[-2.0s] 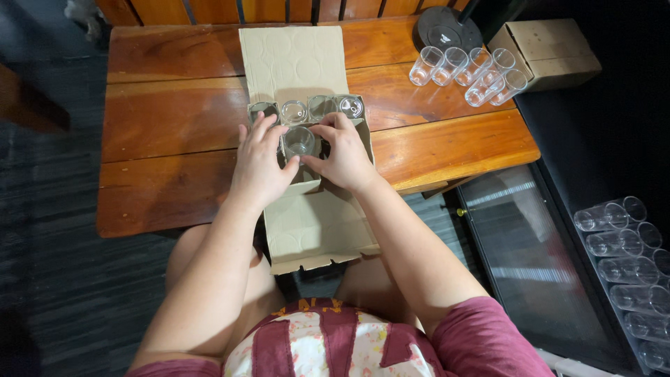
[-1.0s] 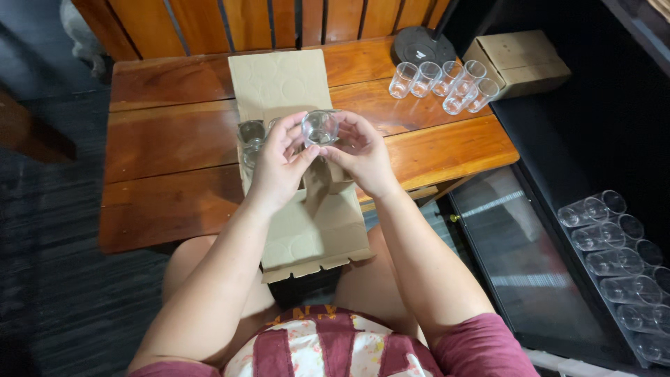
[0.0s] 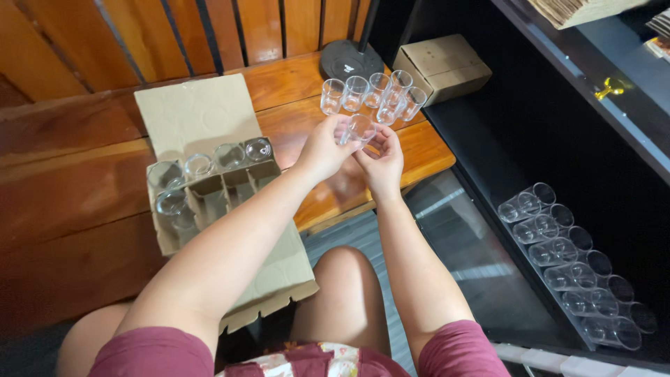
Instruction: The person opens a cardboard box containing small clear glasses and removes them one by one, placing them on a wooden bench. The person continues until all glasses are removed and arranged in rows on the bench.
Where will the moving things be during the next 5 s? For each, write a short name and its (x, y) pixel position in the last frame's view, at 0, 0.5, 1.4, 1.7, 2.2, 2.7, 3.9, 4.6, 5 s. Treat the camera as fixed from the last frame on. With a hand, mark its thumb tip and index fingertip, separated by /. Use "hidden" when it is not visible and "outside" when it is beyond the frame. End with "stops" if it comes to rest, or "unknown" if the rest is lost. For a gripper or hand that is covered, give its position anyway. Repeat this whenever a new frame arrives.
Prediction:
small clear glass: (357, 132) (364, 124) (367, 110) stops
left hand: (361, 145)/(351, 119) (366, 135)/(355, 116) (366, 124)/(355, 106) (368, 123)/(365, 123) (369, 125)/(367, 128) (361, 136)/(359, 134) (155, 204)/(146, 191) (165, 207)/(155, 193) (158, 207)/(156, 194)
right hand: (347, 145)/(373, 124) (357, 135)/(378, 116) (359, 121)/(376, 113) (358, 121)/(375, 113) (359, 122)/(375, 115) (372, 125)/(384, 123) (201, 197)/(198, 187) (185, 220)/(178, 185) (188, 214)/(182, 185)

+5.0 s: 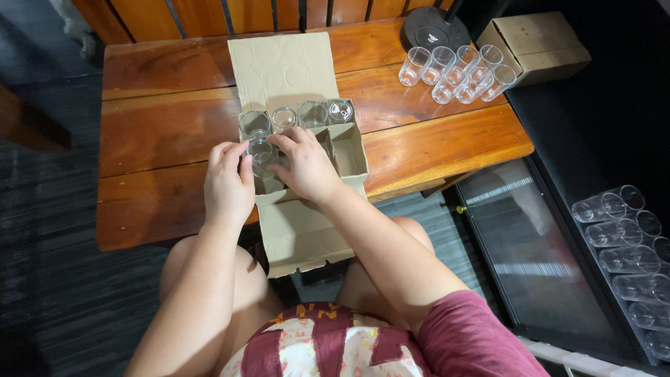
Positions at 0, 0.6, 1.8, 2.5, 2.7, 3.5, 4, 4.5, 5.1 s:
small clear glass: (261, 153) (262, 153) (262, 152) (284, 133) (316, 130) (396, 119) (426, 106) (432, 85) (429, 84)
left hand: (247, 157)/(246, 145) (246, 158)/(246, 145) (246, 156)/(247, 145) (266, 132)/(273, 130) (295, 136)/(312, 155) (403, 134)/(377, 108) (427, 122)/(416, 94) (429, 108)/(418, 85) (429, 100)/(416, 82)
right hand: (272, 169)/(270, 139) (271, 169)/(271, 141) (259, 172)/(274, 146) (273, 151)/(294, 119) (304, 151)/(329, 114) (388, 142)/(419, 115) (417, 119)/(441, 106) (420, 107)/(436, 97) (421, 105)/(436, 91)

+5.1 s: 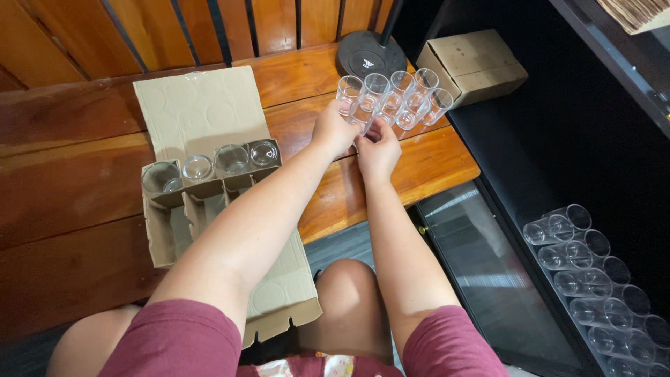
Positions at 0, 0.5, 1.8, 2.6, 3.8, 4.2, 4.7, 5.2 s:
small clear glass: (264, 154) (264, 154) (264, 154) (258, 151) (256, 147) (259, 148) (260, 142) (295, 140)
left hand: (365, 128)/(350, 109) (362, 123)/(348, 109) (246, 156)/(245, 143) (251, 157)/(252, 142) (251, 159)/(253, 143) (251, 162)/(253, 142) (258, 158)/(252, 134) (299, 150)/(305, 153)
right hand: (357, 134)/(372, 118) (359, 130)/(374, 118) (284, 152)/(286, 138) (258, 163)/(267, 136) (258, 161)/(274, 143) (256, 162)/(272, 144) (247, 150)/(265, 130) (306, 149)/(329, 130)

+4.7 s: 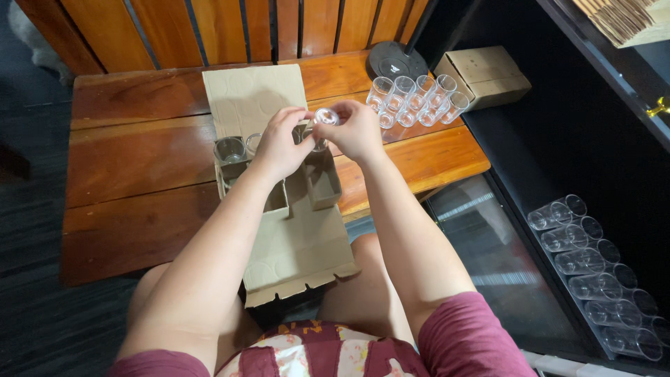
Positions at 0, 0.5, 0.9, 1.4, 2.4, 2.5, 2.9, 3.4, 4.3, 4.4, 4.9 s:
small clear glass: (323, 123) (359, 119) (413, 137) (450, 147) (464, 126) stops
left hand: (316, 138)/(313, 117) (360, 129)/(356, 136) (412, 149)/(396, 136) (450, 158)/(442, 138) (466, 142)/(455, 125) (467, 141)/(455, 124) (469, 142)/(457, 124) (439, 156)/(441, 145) (278, 147)/(280, 133) (277, 143)/(279, 128) (280, 149)/(281, 130)
right hand: (312, 129)/(325, 115) (368, 127)/(385, 114) (408, 157)/(433, 135) (440, 160)/(460, 147) (450, 134)/(473, 123) (450, 134)/(474, 123) (448, 134)/(474, 122) (467, 143)/(482, 129) (330, 153)/(330, 146) (318, 152)/(315, 143) (297, 149)/(299, 127)

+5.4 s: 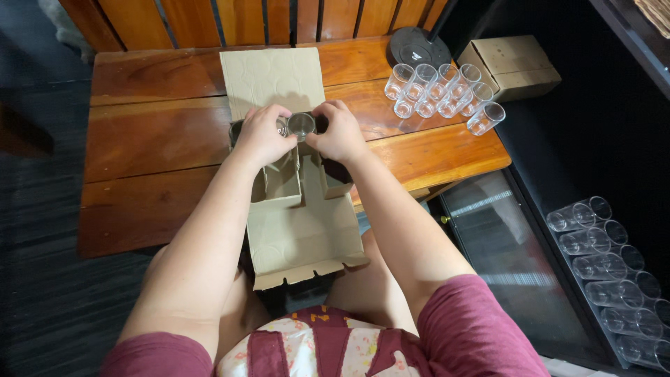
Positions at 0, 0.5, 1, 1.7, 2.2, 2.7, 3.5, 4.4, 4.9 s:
small clear glass: (301, 126) (302, 125) (303, 124) (305, 124) (303, 121) (320, 104) (425, 124) (466, 117) (469, 116)
left hand: (294, 139)/(288, 116) (295, 142)/(289, 118) (297, 140)/(292, 116) (298, 140)/(293, 115) (300, 138)/(295, 112) (313, 118)/(310, 84) (422, 131)/(419, 107) (456, 131)/(451, 112) (464, 128)/(453, 110)
right hand: (310, 136)/(313, 115) (307, 136)/(311, 115) (304, 138)/(310, 114) (305, 138)/(311, 115) (302, 136)/(312, 112) (315, 117)/(329, 89) (416, 138)/(438, 116) (452, 126)/(476, 120) (457, 122)/(480, 119)

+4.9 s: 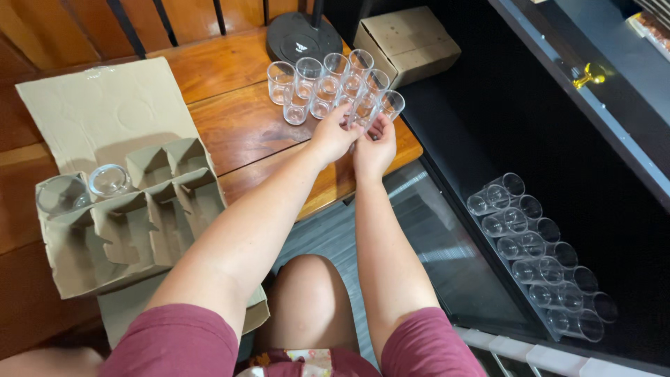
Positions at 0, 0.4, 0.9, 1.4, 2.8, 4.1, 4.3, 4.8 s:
small clear glass: (109, 181) (109, 181) (109, 181) (109, 181) (118, 178) (90, 150) (92, 132) (141, 135)
left hand: (362, 125)/(350, 104) (362, 124)/(351, 105) (350, 139)/(335, 122) (272, 200)/(274, 184) (123, 192)/(107, 164) (87, 173)/(68, 134) (50, 140)/(43, 121) (118, 142)/(149, 139)
right hand: (351, 121)/(376, 113) (353, 120)/(378, 115) (370, 136)/(387, 126) (369, 137)/(382, 127) (135, 191)/(119, 157) (99, 175)/(90, 132) (91, 154)/(99, 110) (145, 160)/(166, 106)

